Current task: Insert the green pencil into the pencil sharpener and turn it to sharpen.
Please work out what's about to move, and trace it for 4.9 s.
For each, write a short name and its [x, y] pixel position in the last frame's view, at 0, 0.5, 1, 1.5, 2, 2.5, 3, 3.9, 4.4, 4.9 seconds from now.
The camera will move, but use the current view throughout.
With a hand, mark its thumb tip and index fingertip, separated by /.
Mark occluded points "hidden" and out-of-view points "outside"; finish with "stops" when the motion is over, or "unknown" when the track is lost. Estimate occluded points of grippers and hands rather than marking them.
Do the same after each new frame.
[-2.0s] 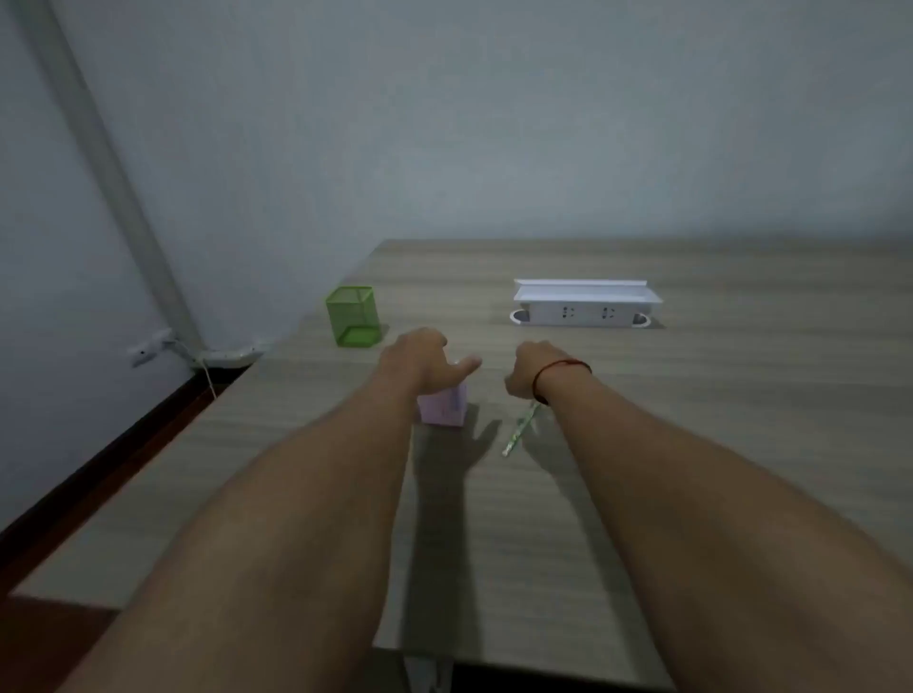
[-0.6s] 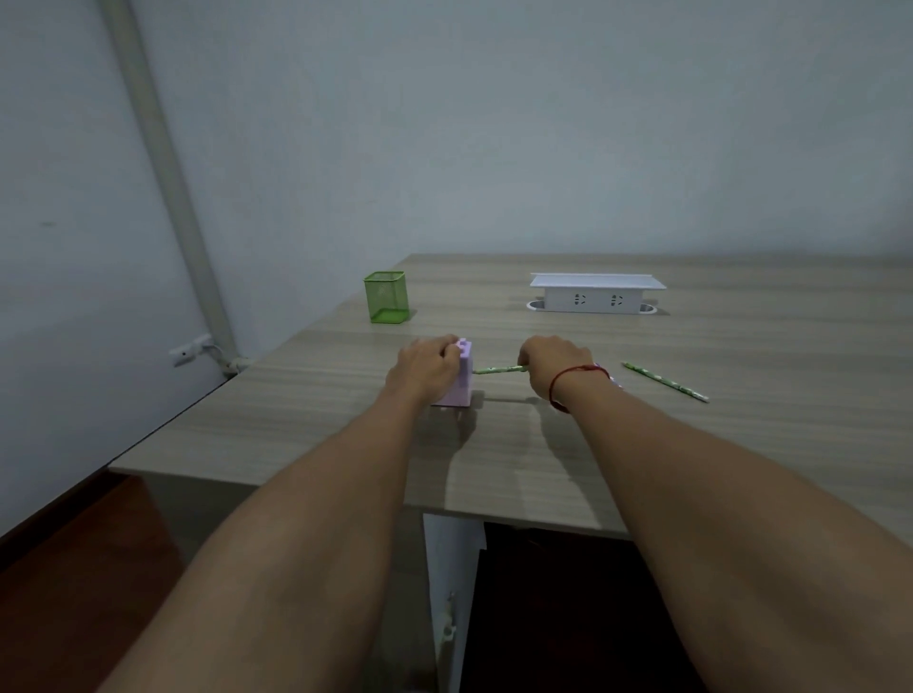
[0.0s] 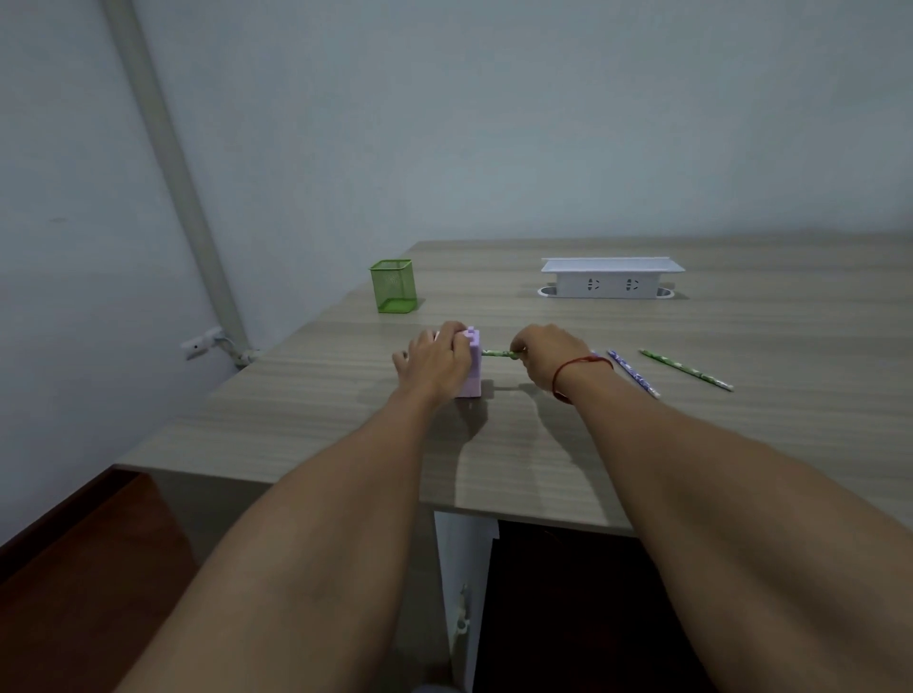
left hand: [455, 333]/[463, 330] [440, 318]/[438, 305] [414, 384]/[416, 395] [422, 384]/[416, 383] [406, 321]/[409, 322] [412, 388]/[412, 386] [417, 358]/[415, 356] [414, 373]/[408, 376] [417, 363]/[412, 364] [411, 318]/[407, 320]
right hand: [530, 350]/[514, 351] [517, 346]/[492, 332] [441, 370]/[436, 323] [427, 359]/[438, 339] [428, 358]/[437, 332] [428, 359]/[440, 337] [431, 362]/[440, 335] [427, 351]/[440, 334] stops

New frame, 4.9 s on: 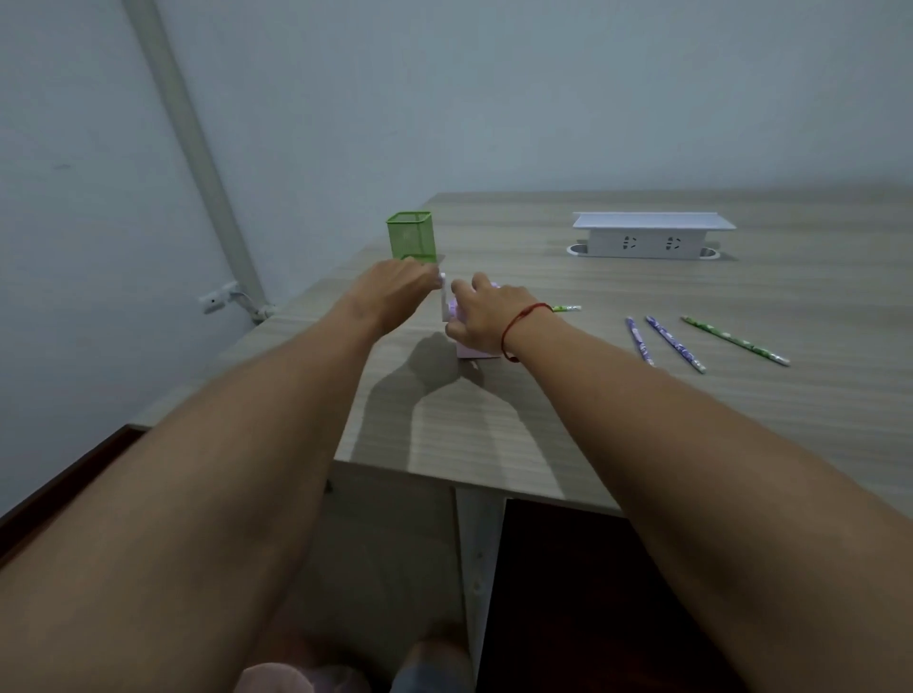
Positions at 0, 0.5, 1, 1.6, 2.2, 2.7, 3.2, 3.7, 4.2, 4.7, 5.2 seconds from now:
left hand: [432, 278]/[428, 279] [437, 329]/[427, 330] [439, 351]/[437, 352] [432, 275]/[431, 277] [435, 325]/[425, 326] [442, 345]/[431, 355] [439, 278]/[429, 284] [438, 324]/[425, 328] [438, 342]/[434, 347] [432, 313]/[427, 310] [426, 298]/[429, 294]

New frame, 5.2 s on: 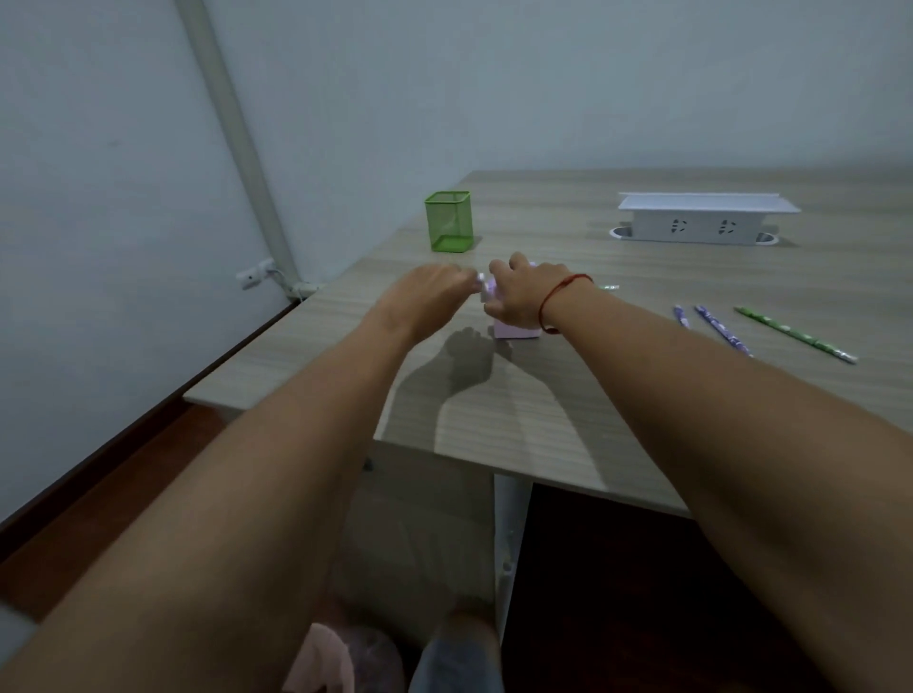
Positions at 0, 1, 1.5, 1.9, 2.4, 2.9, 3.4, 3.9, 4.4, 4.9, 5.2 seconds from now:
green patterned pencil: [603, 287] [603, 287] [603, 287] [603, 287] [603, 287] [579, 288] [557, 289] [537, 289] [572, 303] [549, 299] [554, 300]
left hand: [469, 283]/[471, 279] [474, 255]/[469, 255] [469, 303]/[472, 292] [464, 336]/[469, 332] [470, 252]/[474, 253] [468, 333]/[471, 325] [469, 309]/[465, 313] [492, 264]/[493, 279] [501, 271]/[503, 288] [502, 272]/[505, 291] [501, 270]/[506, 277]
right hand: [487, 293]/[500, 273] [490, 293]/[498, 264] [486, 292]/[498, 269] [488, 299]/[497, 274] [490, 295]/[501, 266] [486, 293]/[494, 266] [502, 270]/[506, 259] [564, 289]/[538, 283] [593, 307]/[581, 297] [577, 288]/[565, 288] [581, 287]/[567, 288]

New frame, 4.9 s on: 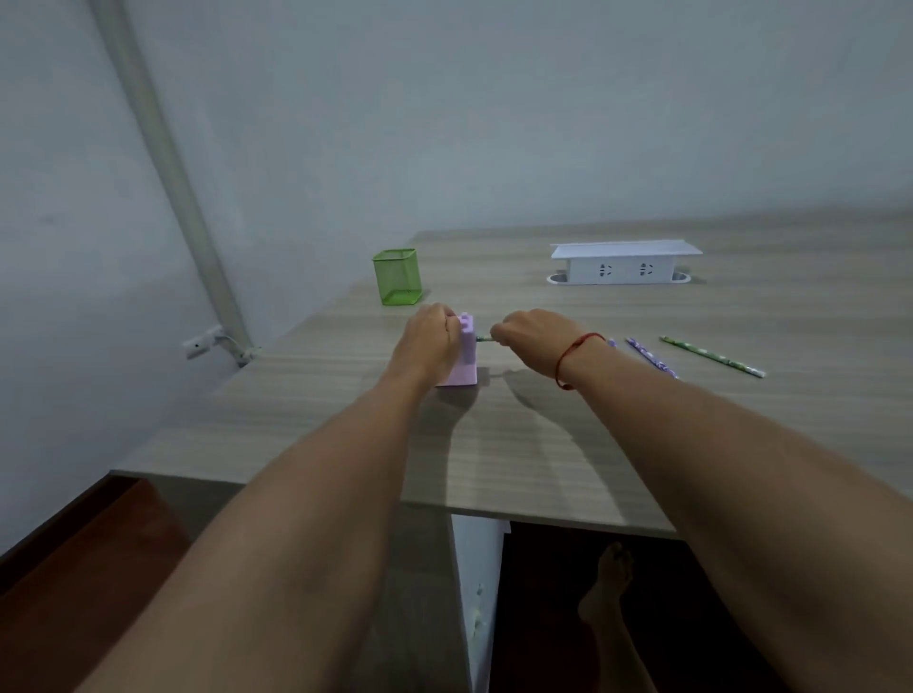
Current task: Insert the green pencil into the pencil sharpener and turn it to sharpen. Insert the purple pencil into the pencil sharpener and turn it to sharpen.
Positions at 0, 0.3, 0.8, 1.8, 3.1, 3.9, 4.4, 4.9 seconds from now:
pink pencil sharpener: [461, 353] [462, 353] [459, 351] [484, 351] stops
green patterned pencil: [491, 339] [498, 340] [595, 345] [585, 368] stops
purple patterned pencil: [611, 343] hidden hidden hidden [552, 341] [539, 342] [541, 344] [549, 345]
left hand: [446, 317]/[450, 335] [444, 315]/[450, 322] [446, 313]/[451, 325] [464, 313]/[471, 323] stops
right hand: [516, 327]/[506, 328] [520, 326]/[508, 328] [603, 338]/[594, 343] [613, 326]/[612, 325] [553, 332]/[549, 333] [539, 327]/[532, 332] [519, 334]/[524, 328] [527, 328]/[555, 333]

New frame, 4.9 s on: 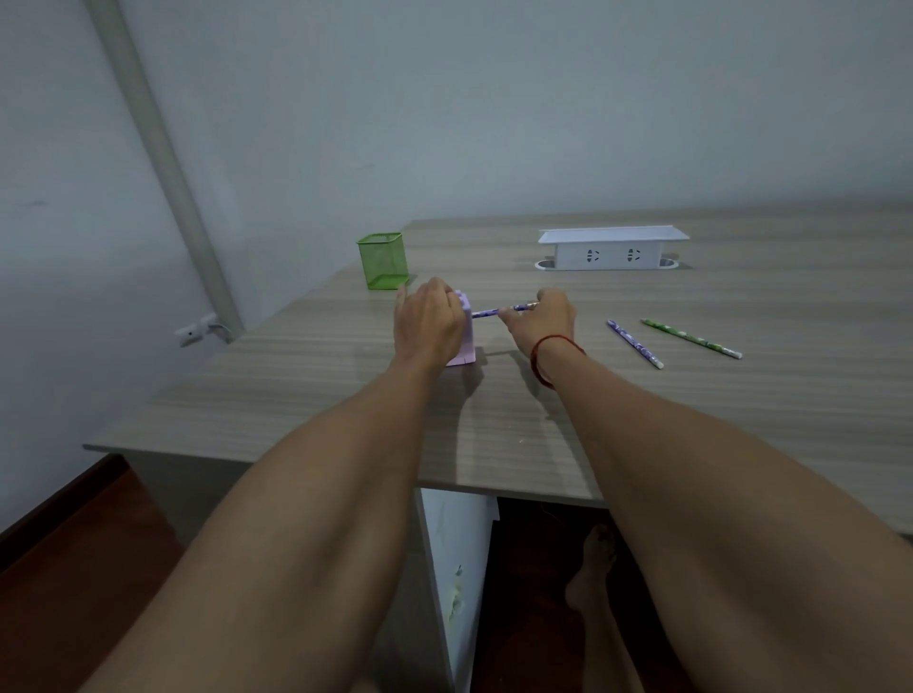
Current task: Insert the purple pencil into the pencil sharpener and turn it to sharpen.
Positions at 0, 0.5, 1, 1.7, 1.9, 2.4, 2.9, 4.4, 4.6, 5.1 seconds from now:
pink pencil sharpener: [461, 332] [452, 333] [445, 340] [441, 336] [443, 335] [440, 339] [442, 336] stops
left hand: [443, 287]/[445, 300] [426, 285]/[427, 273] [406, 352]/[410, 355] [384, 304]/[393, 302] [391, 289]/[395, 287] [402, 335]/[396, 344] [407, 357]/[403, 364] [408, 338]/[405, 337] [393, 300]/[401, 303] [394, 293]/[396, 296]
right hand: [505, 308]/[531, 311] [492, 299]/[499, 278] [416, 345]/[424, 297] [417, 325]/[422, 299] [417, 327]/[425, 301] [418, 318]/[429, 306] [418, 319]/[429, 307] [421, 320]/[428, 301] [420, 317]/[427, 295] [418, 322]/[429, 302]

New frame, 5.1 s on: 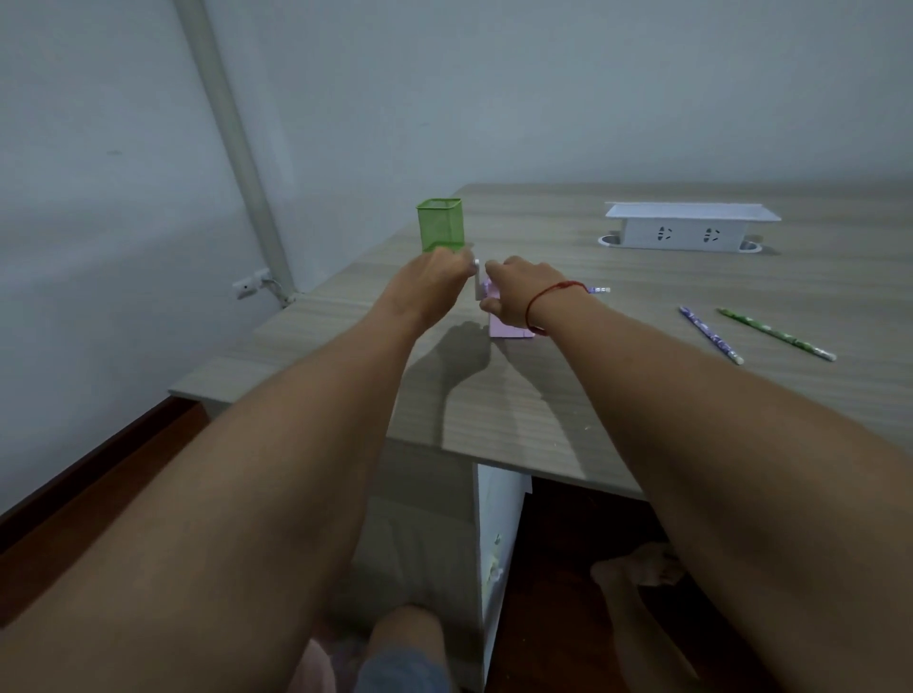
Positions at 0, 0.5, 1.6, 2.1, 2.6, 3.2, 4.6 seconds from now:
left hand: [461, 265]/[462, 268] [457, 326]/[456, 336] [466, 257]/[464, 255] [464, 307]/[471, 302] [467, 321]/[464, 325] [456, 269]/[463, 266] [463, 314]/[462, 322]

